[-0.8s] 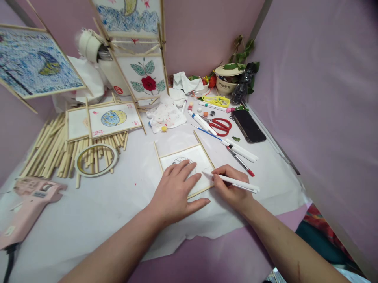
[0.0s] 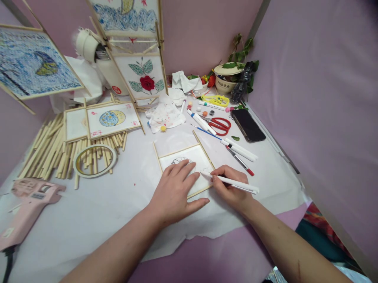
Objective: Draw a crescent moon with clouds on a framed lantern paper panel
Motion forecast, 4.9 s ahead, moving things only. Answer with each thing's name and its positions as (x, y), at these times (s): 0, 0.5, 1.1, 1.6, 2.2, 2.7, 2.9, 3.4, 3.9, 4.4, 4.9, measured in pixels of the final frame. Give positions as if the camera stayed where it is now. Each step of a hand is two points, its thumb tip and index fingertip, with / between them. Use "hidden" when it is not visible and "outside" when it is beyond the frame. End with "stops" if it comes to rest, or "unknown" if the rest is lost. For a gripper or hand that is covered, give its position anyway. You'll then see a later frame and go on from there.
white pen: (230, 182) (231, 181) (231, 182) (231, 182) (230, 183) (231, 183) (233, 182) (235, 181) (236, 180) (239, 180) (250, 181)
right hand: (216, 176)/(213, 178) (217, 177)/(214, 179) (217, 177)/(215, 179) (216, 177)/(214, 180) (216, 178)/(213, 181) (217, 178)/(215, 181) (218, 178)/(216, 181) (219, 176)/(218, 180) (220, 175)/(219, 179) (222, 175)/(222, 179) (229, 173)/(229, 177)

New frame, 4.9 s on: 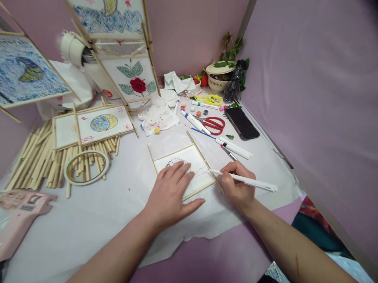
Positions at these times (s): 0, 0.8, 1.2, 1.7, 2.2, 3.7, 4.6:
white pen: (244, 180) (240, 165) (238, 162) (219, 151) (220, 159) (215, 161) (214, 161)
bamboo-framed paper panel with moon sketch: (182, 174) (181, 176) (180, 181) (178, 181) (181, 178) stops
left hand: (201, 200)/(195, 176) (214, 231)/(215, 219) (214, 224)/(214, 208) (201, 193)/(199, 182) (197, 185)/(194, 172) (193, 184)/(195, 172) (194, 184)/(195, 172)
right hand: (224, 173)/(224, 176) (227, 160)/(225, 164) (221, 159)/(222, 157) (208, 151)/(207, 157) (206, 159)/(205, 163) (203, 161)/(201, 164) (202, 161)/(201, 165)

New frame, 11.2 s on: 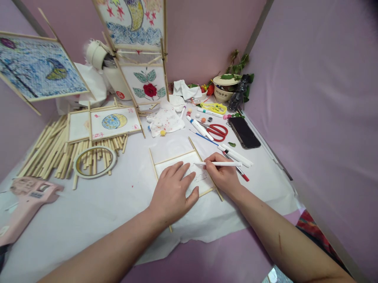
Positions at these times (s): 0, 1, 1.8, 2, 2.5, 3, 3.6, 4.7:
white pen: (219, 164) (218, 165) (220, 166) (220, 167) (219, 170) (219, 170) (218, 172) (216, 167)
left hand: (195, 187)/(196, 175) (195, 187)/(196, 175) (195, 187)/(196, 174) (195, 187)/(196, 175) (195, 187)/(196, 174) (195, 187)/(196, 174) (196, 187)/(196, 174) (204, 194)/(199, 169)

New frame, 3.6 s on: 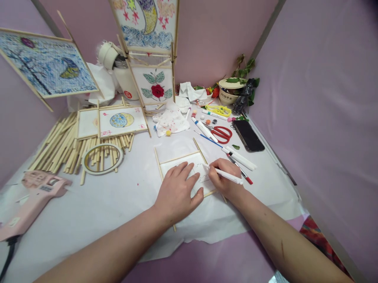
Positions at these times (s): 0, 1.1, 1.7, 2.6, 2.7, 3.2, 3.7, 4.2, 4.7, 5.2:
left hand: (200, 188)/(201, 175) (208, 195)/(204, 170) stops
right hand: (213, 167)/(212, 173) (207, 167)/(205, 167) (206, 167)/(204, 169) (207, 167)/(205, 170) (207, 168)/(205, 169) (206, 168)/(204, 169) (206, 168)/(204, 170) stops

